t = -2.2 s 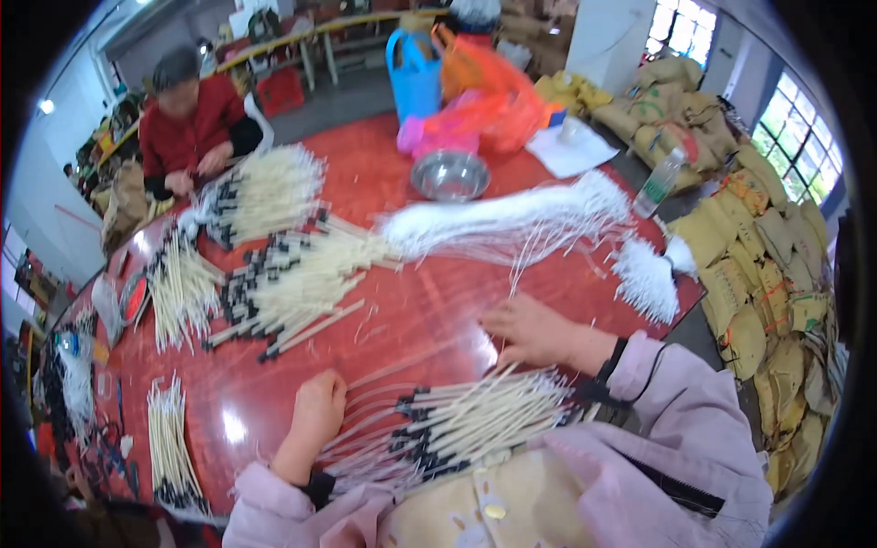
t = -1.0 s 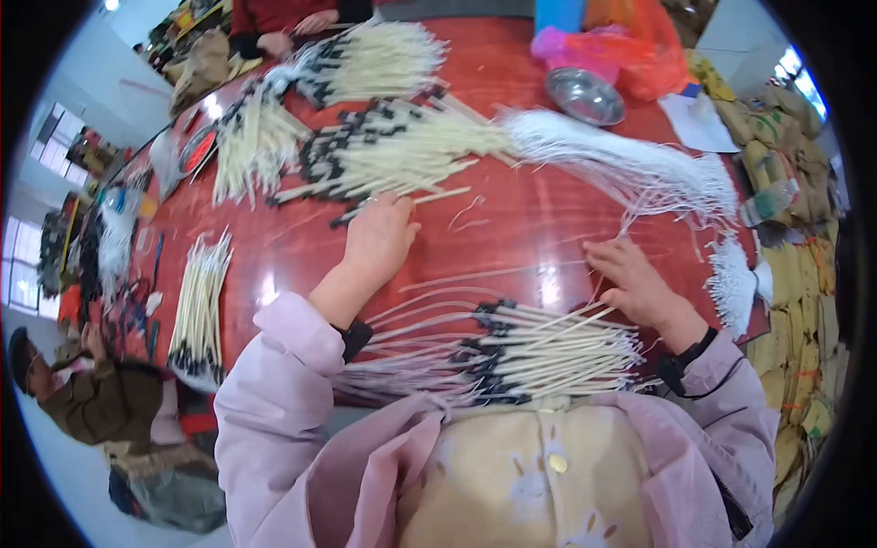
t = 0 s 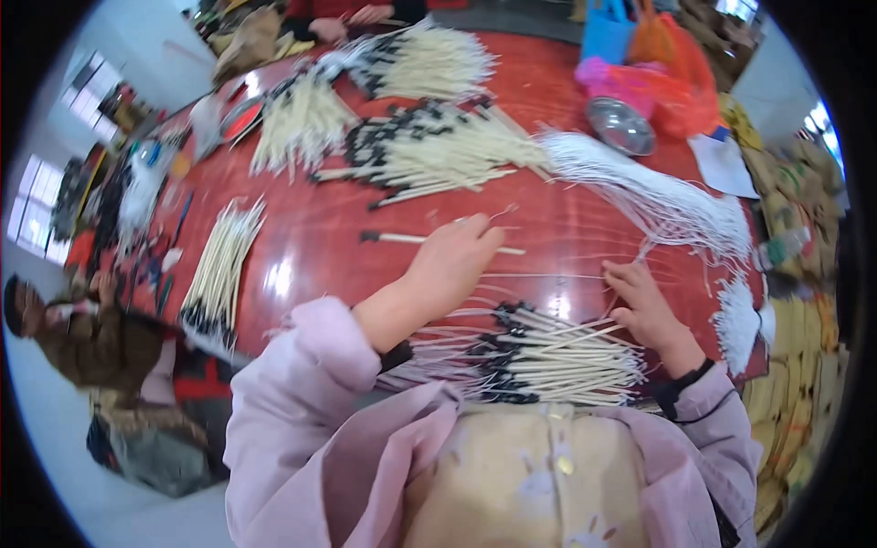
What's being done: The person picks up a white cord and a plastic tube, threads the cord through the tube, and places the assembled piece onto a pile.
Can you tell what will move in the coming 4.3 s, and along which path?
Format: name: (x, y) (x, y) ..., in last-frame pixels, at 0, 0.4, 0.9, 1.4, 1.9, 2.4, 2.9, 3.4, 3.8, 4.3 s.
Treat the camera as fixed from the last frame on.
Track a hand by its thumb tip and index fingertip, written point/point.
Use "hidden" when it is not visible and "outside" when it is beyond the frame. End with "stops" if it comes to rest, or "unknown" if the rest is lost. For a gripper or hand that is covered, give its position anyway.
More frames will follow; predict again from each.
cream plastic tube with black tip: (441, 242) (398, 272) (350, 302) (371, 294) (391, 286) (500, 268) (486, 272) (521, 239) (561, 323) hidden
white cord: (548, 275) (536, 278) (524, 276) (522, 275) (535, 273) (579, 272) (532, 273) (377, 236) (421, 295) hidden
left hand: (482, 254)/(487, 242) (437, 274)/(438, 265) (379, 292)/(381, 288) unknown
right hand: (605, 317)/(605, 275) (602, 318)/(603, 274) (590, 325)/(601, 273) (580, 332)/(602, 274) (577, 334)/(600, 277) (573, 292)/(578, 240) (538, 274)/(540, 270) (591, 252)/(599, 251) (614, 353)/(620, 332) (613, 322)/(619, 290)

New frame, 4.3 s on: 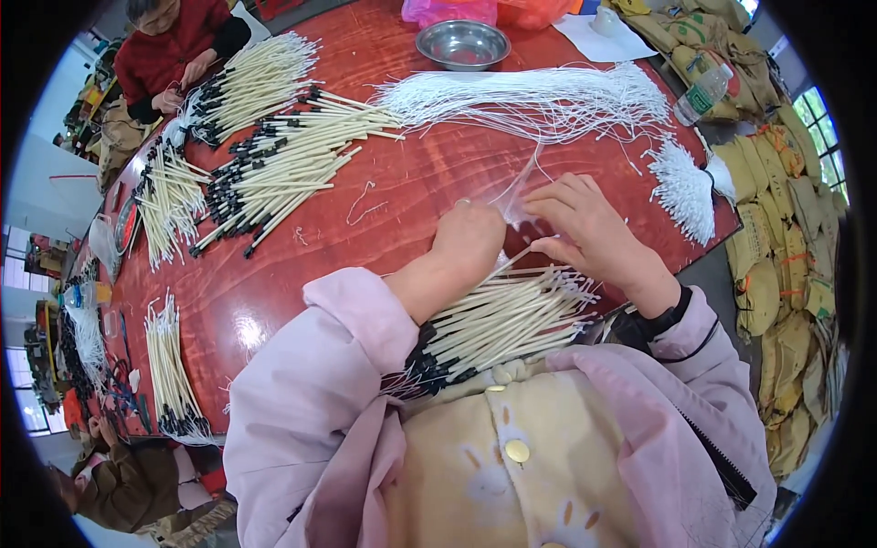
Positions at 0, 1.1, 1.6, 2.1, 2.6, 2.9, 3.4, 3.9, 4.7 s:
cream plastic tube with black tip: hidden hidden hidden hidden (280, 199) (277, 220) (273, 320) (278, 315) (311, 290)
white cord: (521, 178) (471, 182) (408, 222) (414, 227) (417, 231) (416, 228) (416, 228) (418, 232) (429, 218)
left hand: (489, 236)/(479, 229) (375, 244)/(379, 241) (334, 272)/(338, 269) (323, 260)/(314, 252) (321, 184)/(323, 175) (312, 210)/(315, 198) (296, 297)/(298, 285) (303, 293)/(303, 282) (339, 271)/(342, 267)
right hand: (538, 250)/(530, 212) (529, 205)/(519, 173) (485, 224)/(470, 175) (500, 235)/(497, 185) (503, 233)/(502, 190) (501, 229)/(499, 188) (502, 230)/(498, 186) (503, 231)/(498, 186) (500, 249)/(500, 188)

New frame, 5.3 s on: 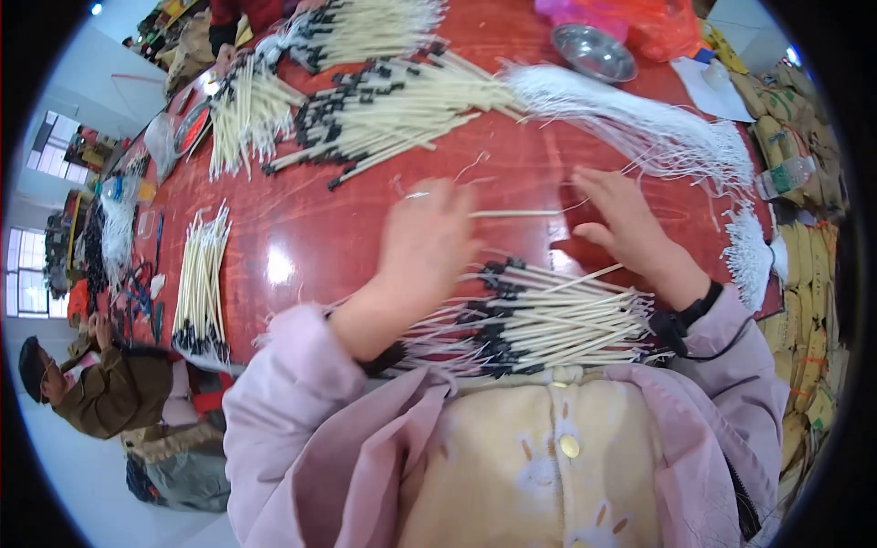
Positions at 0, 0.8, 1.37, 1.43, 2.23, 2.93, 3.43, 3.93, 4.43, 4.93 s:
cream plastic tube with black tip: (486, 214) (512, 213) (565, 280) (565, 280) hidden hidden hidden hidden hidden hidden
white cord: (575, 205) (349, 215) (422, 262) (422, 262) hidden hidden hidden hidden hidden hidden
cream plastic tube with black tip: hidden hidden hidden hidden hidden hidden hidden hidden (363, 158) (387, 177)
white cord: hidden hidden (628, 199) (628, 199) (577, 190) (544, 209) (528, 199) (510, 209) (508, 215) (516, 211)
left hand: (473, 241)/(467, 192) (224, 240)/(232, 248) (380, 241)/(375, 219) (464, 227)/(458, 209) (447, 221)/(444, 216) (423, 231)/(424, 230) (431, 222)/(431, 218) (410, 226)/(409, 224) (400, 162)/(402, 154) (420, 186)/(429, 175)
right hand: (573, 240)/(572, 187) (594, 223)/(600, 225) (627, 291)/(634, 258) (622, 285)/(630, 250) (597, 254)/(602, 223) (556, 234)/(563, 185) (581, 233)/(582, 173) (575, 247)/(584, 194) stops

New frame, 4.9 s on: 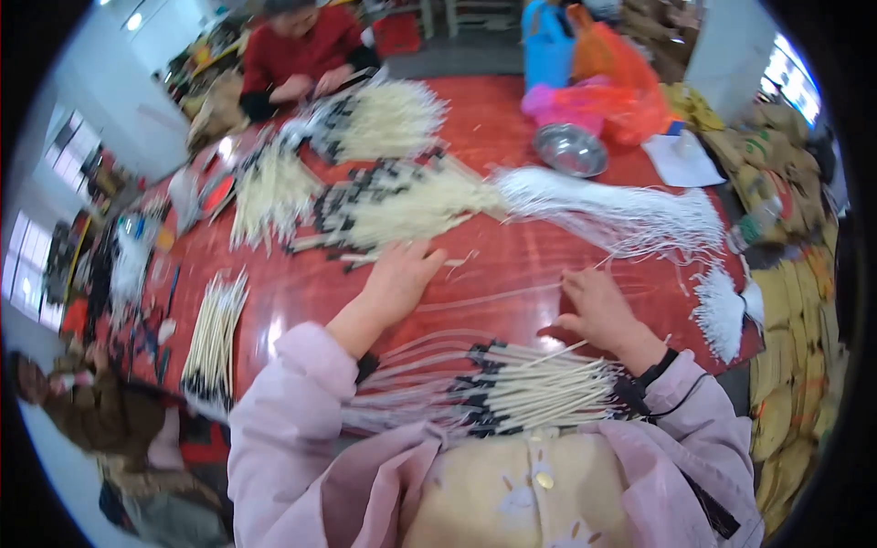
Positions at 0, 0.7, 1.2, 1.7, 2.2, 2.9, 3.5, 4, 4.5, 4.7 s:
cream plastic tube with black tip: (397, 260) (336, 338) (354, 325) (359, 319) (460, 289) (442, 285) (518, 316) (538, 355) stops
white cord: (507, 293) (500, 293) (503, 293) (505, 293) (559, 265) (548, 239) (373, 322) (411, 341) hidden hidden
white cord: hidden hidden hidden hidden hidden hidden hidden hidden (544, 214) (531, 250)
left hand: (425, 270)/(433, 260) (367, 323)/(370, 316) (386, 315)/(389, 308) (397, 314)/(400, 306) (515, 303)/(514, 298) (404, 299)/(402, 286) (266, 328)/(264, 325) (371, 306)/(366, 289) (515, 231)/(508, 227) (482, 295)/(474, 293)
right hand: (560, 324)/(567, 281) (563, 322)/(571, 280) (556, 324)/(568, 279) (556, 329)/(570, 280) (530, 342)/(531, 284) (496, 301)/(500, 278) (578, 325)/(583, 317) (583, 337)/(580, 300) (581, 314)/(578, 277) (582, 314)/(579, 277)

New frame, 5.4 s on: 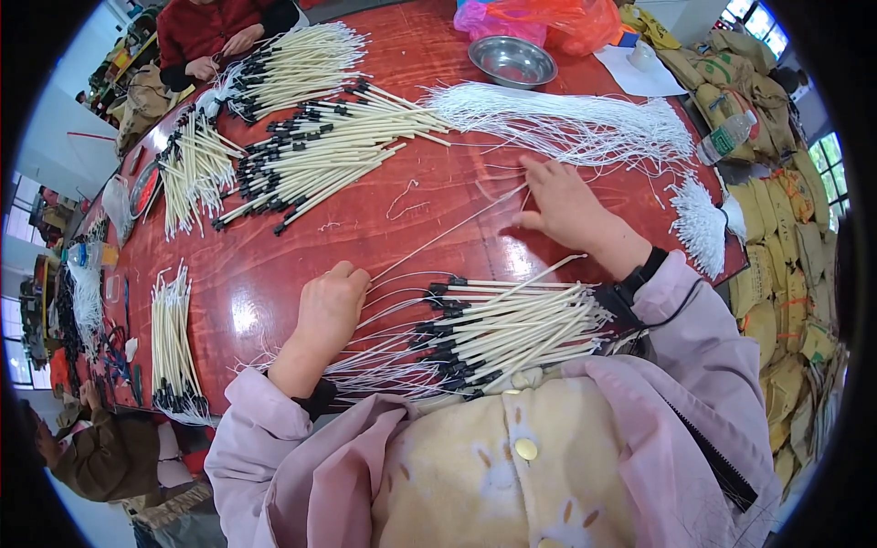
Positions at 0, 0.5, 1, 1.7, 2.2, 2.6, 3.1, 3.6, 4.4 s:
cream plastic tube with black tip: hidden hidden hidden (341, 189) (342, 185) (291, 280) (294, 302) (327, 284) (405, 252)
white cord: (459, 223) (444, 233) (452, 237) (447, 250) (449, 245) (447, 246) (450, 245) (461, 235) (520, 180)
left hand: (366, 286)/(363, 285) (363, 289)/(362, 283) (353, 254)/(354, 264) (360, 181)/(360, 176) (359, 176)/(357, 169) (321, 258)/(322, 251) (323, 288)/(325, 279) (360, 272)/(362, 266) (351, 278)/(339, 268)
right hand: (522, 217)/(519, 176) (504, 248)/(493, 197) (535, 273)/(528, 218) (541, 273)/(531, 222) (538, 263)/(530, 219) (539, 257)/(529, 217) (534, 259)/(530, 219) (528, 274)/(527, 219) (475, 255)/(459, 225)

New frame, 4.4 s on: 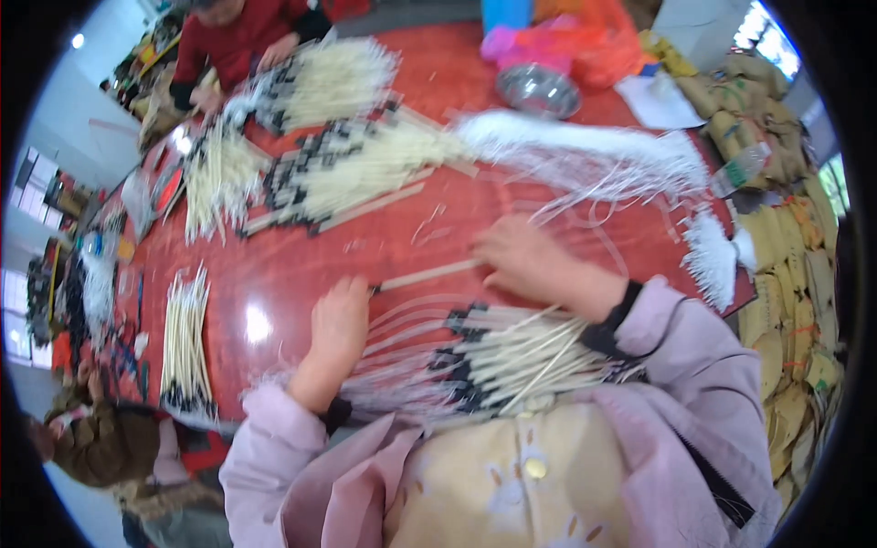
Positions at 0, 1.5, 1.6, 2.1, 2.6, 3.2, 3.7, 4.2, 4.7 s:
cream plastic tube with black tip: (425, 275) (421, 229) (447, 187) (533, 312) hidden hidden hidden hidden hidden
white cord: (541, 212) (349, 260) (319, 242) (350, 321) hidden hidden hidden hidden hidden
white cord: hidden hidden hidden (594, 249) (594, 249) (594, 249) (594, 249) (594, 249) (516, 245)
left hand: (371, 297)/(360, 287) (330, 267)/(343, 282) (274, 271)/(287, 283) (237, 378)/(234, 372) (565, 291)/(559, 283) (582, 361)/(575, 354) (584, 362)/(586, 347) (553, 284)/(558, 278) (419, 267)/(418, 266)
right hand: (493, 283)/(480, 254) (507, 214)/(511, 210) (535, 196)/(541, 191) (606, 349)/(608, 334) (608, 275)/(601, 246) (625, 283)/(624, 258) (622, 268)/(617, 252) (611, 265)/(605, 256) (578, 239)/(571, 224)

